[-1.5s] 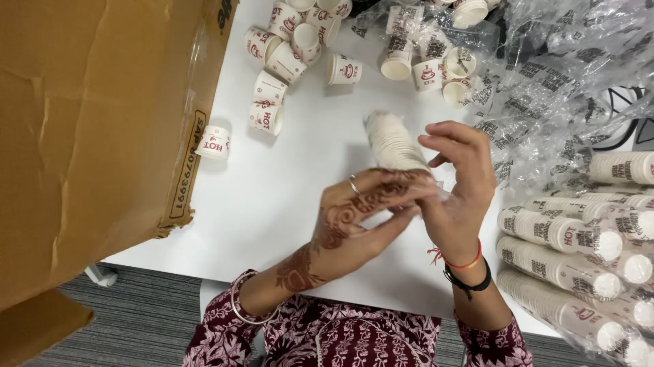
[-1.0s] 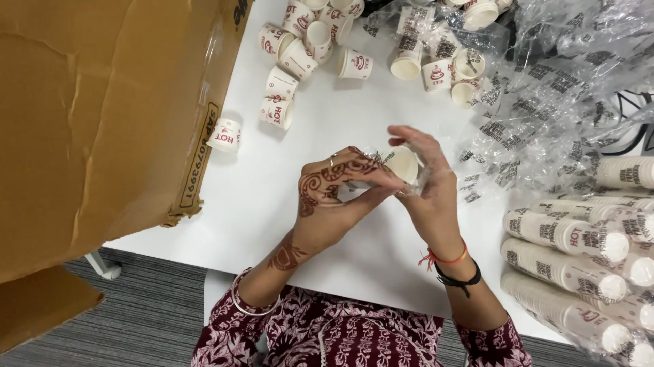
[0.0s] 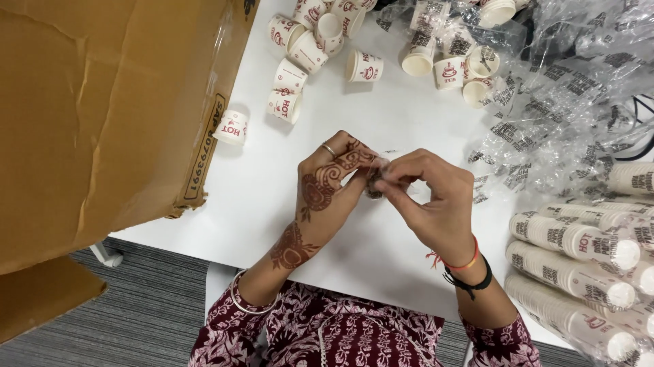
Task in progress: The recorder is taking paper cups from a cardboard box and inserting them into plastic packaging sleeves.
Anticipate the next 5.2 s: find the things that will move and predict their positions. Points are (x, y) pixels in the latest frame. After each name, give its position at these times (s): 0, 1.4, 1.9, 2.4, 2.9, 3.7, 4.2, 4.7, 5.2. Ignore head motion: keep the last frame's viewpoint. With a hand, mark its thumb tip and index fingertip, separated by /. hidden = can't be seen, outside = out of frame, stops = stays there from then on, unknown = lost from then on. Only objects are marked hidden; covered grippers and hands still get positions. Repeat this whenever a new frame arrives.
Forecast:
sleeved stack of paper cups: (376, 181) (412, 182) (412, 178) (413, 171) (403, 186) (499, 311) (524, 352) (544, 358) (548, 354)
left hand: (368, 168)/(376, 158) (402, 198)/(404, 179) (425, 197)/(427, 186) (415, 199)/(407, 174) (348, 148)/(364, 167) (476, 257)/(475, 244) (490, 283)/(491, 261) (496, 290)/(497, 261) (497, 288)/(498, 259)
right hand: (379, 183)/(390, 177) (418, 194)/(431, 197) (431, 203)/(436, 199) (431, 189)/(435, 182) (418, 235)/(471, 187) (484, 299)/(525, 291) (504, 336)/(519, 341) (524, 344)/outside (533, 351)/outside

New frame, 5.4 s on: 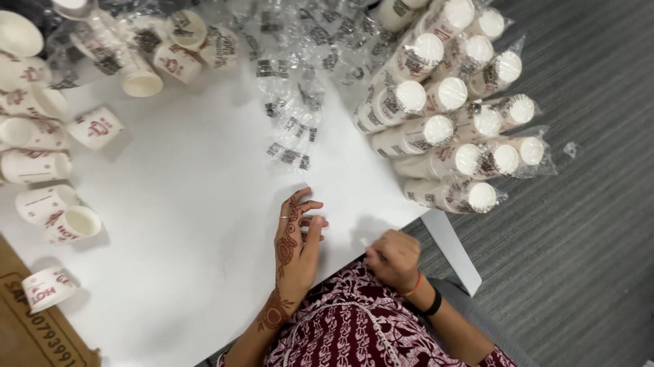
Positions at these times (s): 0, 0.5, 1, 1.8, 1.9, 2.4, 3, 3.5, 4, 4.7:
crumpled clear plastic sleeve: (118, 39) (118, 39) (118, 39) (118, 39) (118, 39) (118, 39) outside hidden hidden hidden
left hand: (320, 216)/(311, 189) (92, 205)/(55, 194) (96, 166)/(29, 166) (125, 143)/(87, 135) (126, 143)/(97, 135) (95, 150)/(94, 155) (87, 158)/(52, 161) (85, 158)/(33, 167) (87, 158)/(31, 168) (115, 151)/(58, 145)
right hand: (367, 243)/(376, 248) (161, 207)/(141, 171) (118, 87)/(104, 51) (105, 29)/(107, 0) outside (71, 42)/(67, 26) outside (116, 46)/(84, 33) (124, 89)/(102, 82) (102, 113)/(90, 112)

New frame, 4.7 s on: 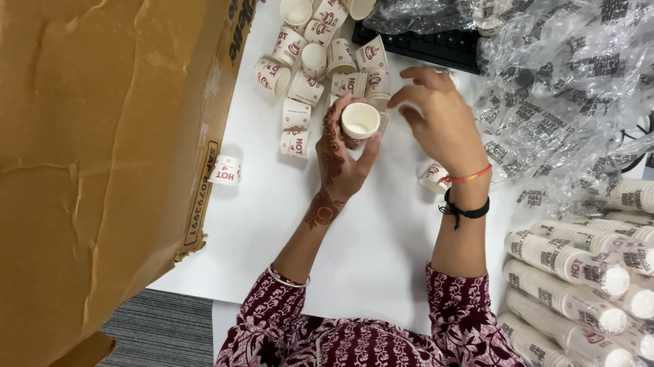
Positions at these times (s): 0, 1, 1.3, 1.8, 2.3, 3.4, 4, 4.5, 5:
stack of nested paper cups: (360, 122) (343, 119) (323, 114) (341, 121) (321, 115) (344, 117) (360, 124) (373, 130) (366, 127)
short bunch of nested paper cups: (348, 85) (348, 85) (348, 85) (369, 82) hidden hidden hidden hidden hidden
left hand: (378, 134)/(347, 95) (350, 125)/(339, 98) (327, 118)/(315, 90) (342, 117)/(337, 88) (326, 115)/(310, 85) (362, 118)/(335, 80) (375, 135)/(366, 118) (385, 144)/(369, 107) (387, 141)/(370, 108)
right hand: (402, 105)/(395, 97) (387, 103)/(378, 93) (362, 117)/(358, 85) (388, 89)/(383, 78) (379, 99)/(365, 85) (385, 91)/(387, 88) (324, 113)/(309, 86) (295, 135)/(285, 101) (298, 136)/(298, 111)

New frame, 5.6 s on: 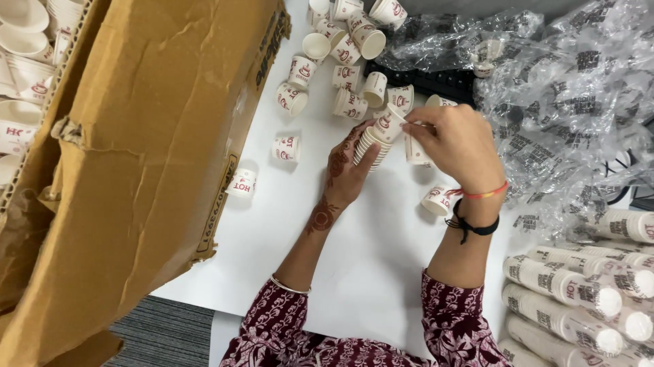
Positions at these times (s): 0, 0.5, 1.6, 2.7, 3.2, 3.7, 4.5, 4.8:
stack of nested paper cups: (372, 148) (370, 144) (342, 137) (355, 134) (352, 130) (356, 133) (351, 131) (341, 124)
white paper cup with red print: (401, 98) (401, 98) (401, 98) hidden (393, 98) (354, 101) hidden hidden
left hand: (378, 143)/(374, 121) (375, 142)/(370, 121) (352, 124)/(341, 112) (365, 129)/(354, 104) (364, 127)/(347, 100) (369, 134)/(352, 102) (360, 127)/(348, 100) (348, 121)/(329, 93)
right hand: (409, 128)/(410, 124) (430, 118)/(419, 92) (359, 117)/(351, 104) (407, 115)/(389, 88) (409, 99)/(400, 76) (386, 117)/(359, 65) (411, 117)/(394, 116) (368, 160)/(372, 138)

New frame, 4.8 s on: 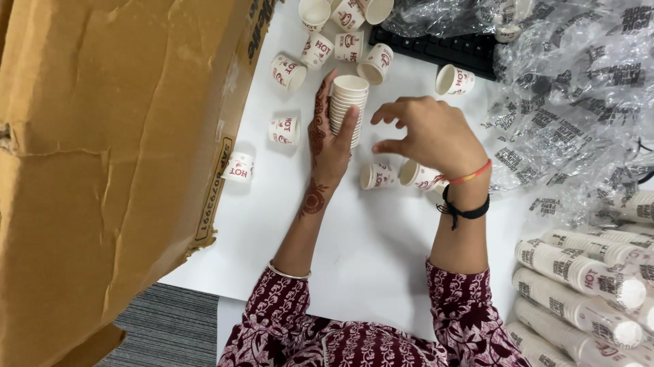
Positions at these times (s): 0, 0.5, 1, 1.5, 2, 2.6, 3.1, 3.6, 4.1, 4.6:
stack of nested paper cups: (346, 108) (330, 104) (376, 122) (380, 129) (377, 130) (382, 131) (387, 130) (403, 145) stops
long clear printed plastic sleeve: hidden hidden hidden hidden hidden hidden (516, 118) (495, 108) (413, 59) (404, 72)
white paper cup with red print: (378, 175) (391, 186) (422, 93) hidden hidden hidden hidden hidden hidden hidden
white paper cup with red print: (417, 173) (417, 173) (417, 173) (417, 173) (435, 130) (382, 131) hidden hidden hidden hidden
left hand: (354, 105)/(333, 73) (339, 102)/(314, 69) (393, 146)/(379, 94) (400, 155)/(388, 109) (393, 146)/(385, 113) (400, 142)/(392, 117) (404, 146)/(391, 118) (383, 154)/(384, 95) (336, 109)/(349, 81) (334, 101)/(347, 85)
right hand: (376, 149)/(381, 124) (389, 170)/(371, 156) (450, 69)/(451, 64) (453, 108)/(451, 85) (431, 154)/(437, 142) (373, 148)/(391, 141) (501, 131)/(534, 97) (515, 90)/(515, 83) (499, 43)/(495, 38) (476, 67)/(471, 61)

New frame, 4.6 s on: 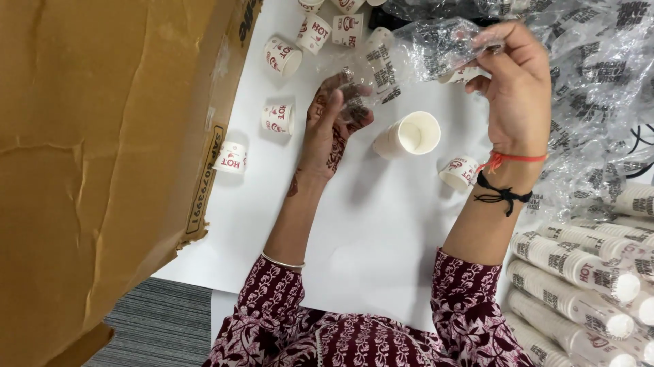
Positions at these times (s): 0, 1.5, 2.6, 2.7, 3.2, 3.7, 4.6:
stack of nested paper cups: (408, 136) (408, 136) (409, 136) (407, 137) (416, 129) (494, 102) (494, 107)
long clear printed plastic sleeve: (409, 59) (301, 45) (327, 46) (329, 44) (320, 38) (316, 41) (347, 45)
white paper cup with red print: hidden (359, 56) (431, 128) (423, 131) hidden hidden hidden
left hand: (335, 90)/(348, 73) (310, 109)/(319, 99) (341, 100)/(349, 85) (341, 103)/(353, 85) (355, 104)/(351, 74) (360, 102)/(334, 80) (368, 114)/(369, 92)
right hand: (485, 53)/(481, 46) (406, 99)/(359, 73) (435, 154)/(434, 141) (420, 163)/(423, 146) (384, 150)/(447, 135) (455, 118)/(564, 104) (448, 130)/(581, 128)

